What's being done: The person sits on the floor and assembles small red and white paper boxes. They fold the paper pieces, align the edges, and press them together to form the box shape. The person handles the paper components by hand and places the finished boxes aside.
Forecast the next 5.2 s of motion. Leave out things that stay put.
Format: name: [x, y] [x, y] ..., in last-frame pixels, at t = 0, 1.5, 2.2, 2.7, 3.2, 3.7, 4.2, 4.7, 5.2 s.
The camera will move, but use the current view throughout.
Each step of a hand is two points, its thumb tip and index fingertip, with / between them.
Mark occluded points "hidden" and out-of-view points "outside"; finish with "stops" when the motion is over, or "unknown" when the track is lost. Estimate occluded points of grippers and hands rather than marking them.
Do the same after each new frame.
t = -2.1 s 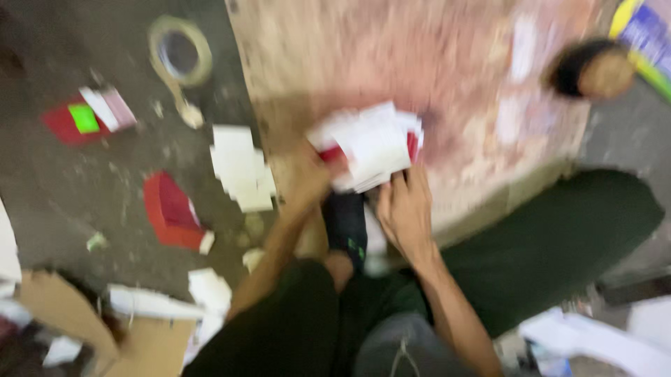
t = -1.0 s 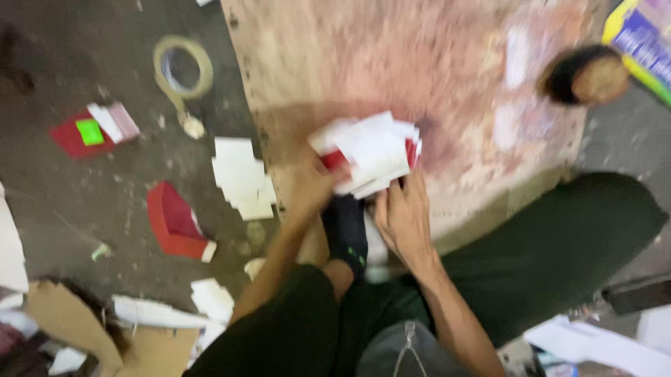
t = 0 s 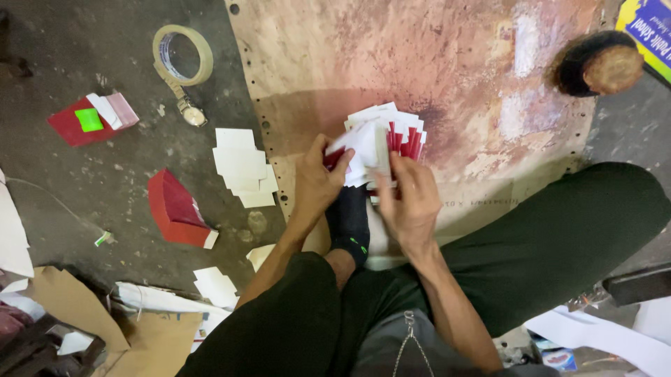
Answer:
stack of red and white paper box blanks: [380, 145] [382, 137] [372, 144] [380, 151] [382, 143] [369, 149] [377, 145] [366, 138] [377, 144]
left hand: [340, 152]/[325, 151] [349, 153]/[337, 143] [357, 152]/[340, 134] [352, 153]/[343, 152] [354, 150]/[342, 138] [350, 156]/[342, 153] [379, 167]/[381, 143] [367, 183]/[369, 138] [368, 178]/[368, 107]
right hand: [392, 170]/[405, 156] [377, 176]/[382, 160] [380, 175]/[382, 155] [387, 169]/[401, 152] [375, 184]/[383, 163] [378, 176]/[384, 162] [389, 169]/[381, 141] [373, 122]/[386, 92] [384, 180]/[402, 147]

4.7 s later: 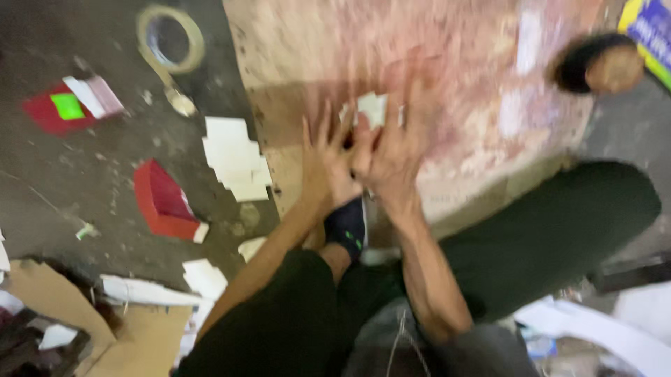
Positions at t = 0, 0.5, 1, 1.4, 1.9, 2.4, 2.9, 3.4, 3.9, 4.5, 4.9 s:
stack of red and white paper box blanks: [371, 128] [380, 134] [397, 138] [392, 138] [394, 151] [389, 149] [401, 142] [397, 155] [374, 133] [368, 134] [364, 147]
left hand: [368, 176]/[374, 129] [369, 170]/[374, 95] [352, 124]/[342, 84] [368, 146]/[374, 134] [387, 153]/[390, 134] [400, 179]/[391, 109] [391, 175]/[399, 111] [382, 155]/[381, 135] [361, 169]/[364, 125] [375, 165]/[340, 103] [353, 143]/[352, 119]
right hand: [380, 112]/[398, 80] [384, 173]/[406, 139] [392, 167]/[424, 119] [396, 146]/[416, 121] [444, 121]/[443, 96] [489, 150]/[456, 85] [362, 217]/[394, 145] [415, 145]/[423, 116] [342, 186]/[380, 127] [404, 177]/[433, 114] [366, 174]/[378, 131]

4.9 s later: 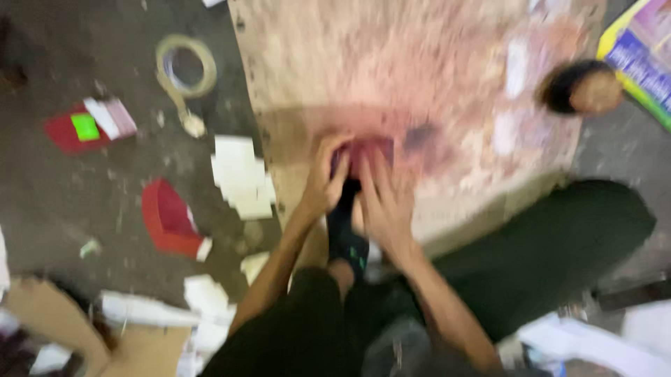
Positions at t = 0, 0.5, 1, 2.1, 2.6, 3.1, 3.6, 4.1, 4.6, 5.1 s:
stack of red and white paper box blanks: [364, 158] [361, 161] [359, 174] [366, 163] [367, 172] [366, 172] [370, 163] [387, 121] [397, 106] [428, 98]
left hand: [354, 155]/[352, 133] [354, 159]/[346, 134] [361, 172]/[359, 156] [359, 167]/[364, 149] [361, 172]/[368, 154] [368, 170]/[376, 154] [364, 166]/[371, 150] [352, 151]/[360, 118] [351, 126]/[371, 95] [417, 102]/[426, 77]
right hand: [367, 182]/[376, 142] [369, 181]/[414, 148] [372, 178]/[382, 145] [382, 179]/[380, 146] [382, 169]/[389, 146] [380, 166]/[385, 143] [386, 159]/[382, 139] [383, 150]/[389, 116] [437, 101]/[467, 54] [400, 121]/[457, 71]

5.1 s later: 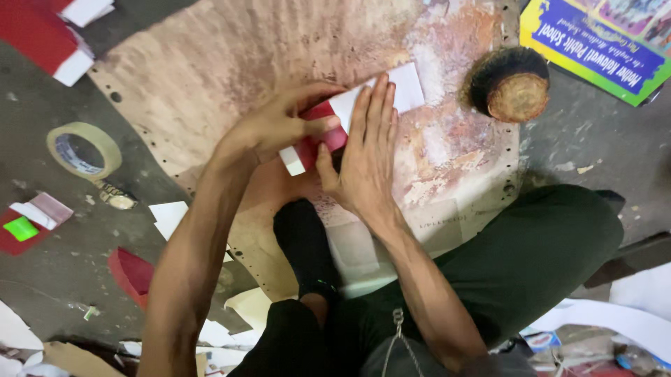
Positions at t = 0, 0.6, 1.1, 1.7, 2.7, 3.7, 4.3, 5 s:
stack of red and white paper box blanks: [348, 117] [368, 97] [344, 106] [373, 111] [377, 105] [368, 106] [360, 116] [371, 116]
round black tool with wooden top: [511, 87] [511, 87] [511, 87] [564, 102] [619, 40] [445, 76] [366, 117] [457, 151]
left hand: [337, 125]/[346, 91] [331, 111]/[320, 78] [332, 136]/[342, 109] [356, 148]/[356, 114] [333, 144]/[349, 109] [350, 144]/[323, 95] [356, 143]/[319, 85] [348, 141]/[311, 87]
right hand: [325, 146]/[368, 88] [330, 123]/[386, 76] [362, 104]/[411, 53] [576, 99]/[602, 76] [572, 48]/[618, 7] [422, 113]/[444, 81] [366, 153]/[391, 114] [419, 158]/[432, 117]

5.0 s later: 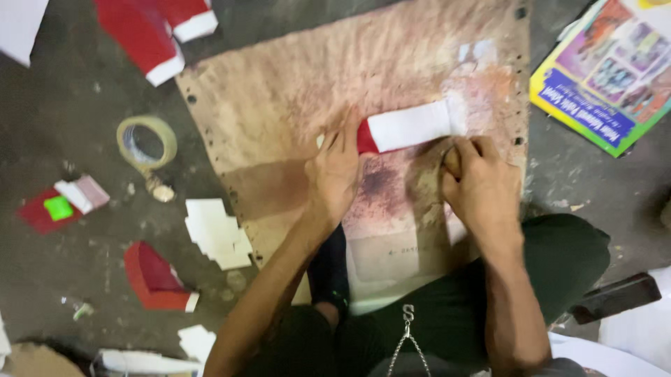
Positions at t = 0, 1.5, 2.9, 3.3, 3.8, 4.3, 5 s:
stack of red and white paper box blanks: [390, 130] [370, 112] [404, 143] [426, 139] [419, 143] [406, 166] [359, 213]
round black tool with wooden top: [463, 160] [415, 125] [506, 76] stops
left hand: [367, 152]/[341, 103] [371, 146]/[350, 102] [363, 152]/[365, 132] [378, 149]/[380, 103] [394, 150]/[400, 115] [402, 171]/[394, 141] [353, 213]/[353, 191]
right hand: [431, 166]/[443, 130] [400, 138]/[422, 113] [391, 169]/[438, 110] [409, 177]/[432, 127] [418, 193]/[457, 153] [413, 212]/[430, 196] [370, 219]/[379, 218]

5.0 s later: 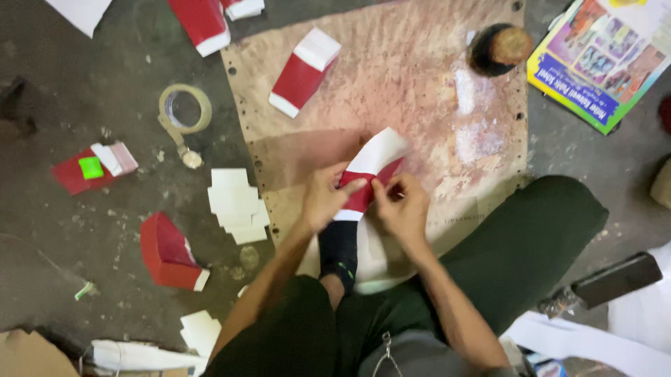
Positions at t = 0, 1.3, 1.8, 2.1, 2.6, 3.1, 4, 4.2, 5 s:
stack of red and white paper box blanks: [368, 176] [361, 179] [362, 171] [358, 172] [358, 179] [358, 171] [356, 179] [358, 172] [353, 179]
left hand: [362, 176]/[363, 158] [354, 195]/[360, 166] [358, 197]/[358, 168] [359, 200]/[357, 170] [355, 197]/[357, 167] [357, 193]/[360, 164] [355, 195]/[357, 165] [354, 198]/[357, 168] [355, 197]/[350, 165]
right hand: [378, 181]/[386, 181] [383, 160]/[393, 149] [381, 159]/[390, 145] [381, 160]/[389, 147] [387, 161]/[391, 151] [381, 159]/[389, 145] [381, 165]/[388, 155] [380, 161]/[388, 149] [372, 162]/[380, 148]

